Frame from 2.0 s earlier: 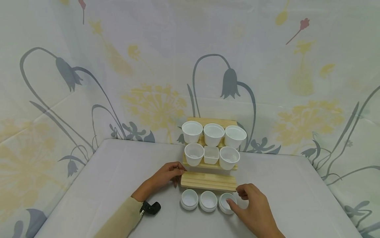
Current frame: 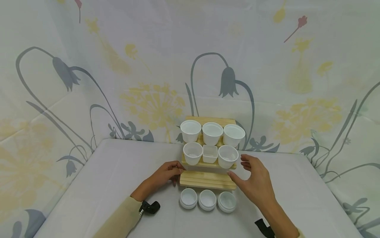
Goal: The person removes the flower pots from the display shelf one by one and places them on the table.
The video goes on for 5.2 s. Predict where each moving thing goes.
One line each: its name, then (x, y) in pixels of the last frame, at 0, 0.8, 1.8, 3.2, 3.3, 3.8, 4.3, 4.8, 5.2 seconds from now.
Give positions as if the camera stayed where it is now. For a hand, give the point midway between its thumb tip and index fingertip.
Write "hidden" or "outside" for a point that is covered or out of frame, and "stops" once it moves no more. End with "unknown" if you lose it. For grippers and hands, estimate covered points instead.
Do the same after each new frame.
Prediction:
round white flower pot: (228, 157) (228, 156) (230, 156) (221, 164) (220, 165) (215, 170) (210, 176) (205, 181) (202, 185)
right hand: (236, 164) (229, 156) (231, 156) (222, 166) (221, 166) (216, 171) (211, 177) (206, 182) (202, 187)

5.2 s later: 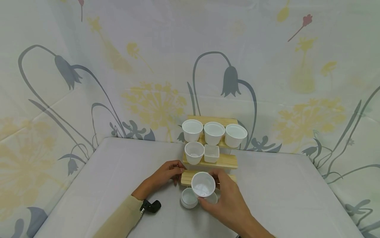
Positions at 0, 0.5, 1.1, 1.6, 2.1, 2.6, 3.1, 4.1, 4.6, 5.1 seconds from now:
round white flower pot: (203, 184) (197, 191) (192, 200) (188, 206) (187, 210) (186, 214) stops
right hand: (204, 187) (199, 194) (194, 200) (190, 207) (189, 211) (189, 214) (188, 217) (188, 216) (190, 214) (198, 195)

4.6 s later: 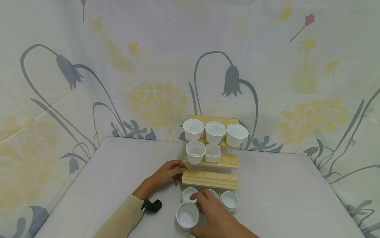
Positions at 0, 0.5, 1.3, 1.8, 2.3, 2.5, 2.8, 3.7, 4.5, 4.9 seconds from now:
square white flower pot: (213, 153) (213, 153) (213, 153) (213, 153) (213, 153) (212, 153) (213, 152) (215, 154) (217, 158) (218, 161)
right hand: (191, 214) (199, 194) (214, 171) (219, 159) (217, 154) (216, 155) (214, 155) (217, 157) (219, 157) (220, 161)

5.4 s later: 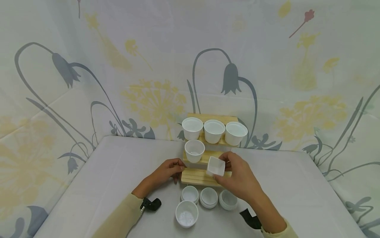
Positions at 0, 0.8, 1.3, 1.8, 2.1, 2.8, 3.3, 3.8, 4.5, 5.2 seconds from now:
square white flower pot: (216, 167) (213, 178) (212, 187) (212, 194) (214, 197) (213, 208) (211, 213) (211, 216) (208, 218) (208, 217)
right hand: (218, 168) (214, 179) (214, 187) (215, 195) (216, 200) (216, 213) (214, 217) (215, 217) (214, 215) (212, 218)

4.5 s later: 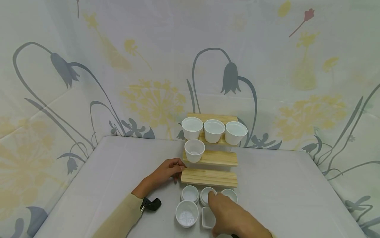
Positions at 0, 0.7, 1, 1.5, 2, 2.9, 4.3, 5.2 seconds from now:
right hand: (214, 215) (213, 218) (211, 213) (210, 195) (210, 186) (211, 167) (199, 151) (197, 150)

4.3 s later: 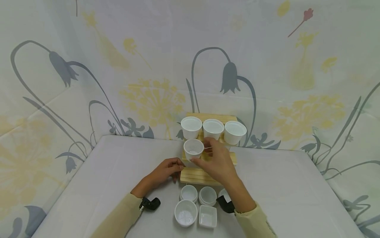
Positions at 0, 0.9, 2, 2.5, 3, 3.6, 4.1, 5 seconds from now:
round white flower pot: (194, 149) (194, 149) (200, 159) (203, 164) (206, 170) (212, 175) (216, 182) (224, 193)
right hand: (198, 150) (196, 150) (201, 160) (205, 164) (207, 169) (211, 175) (215, 182) (222, 192)

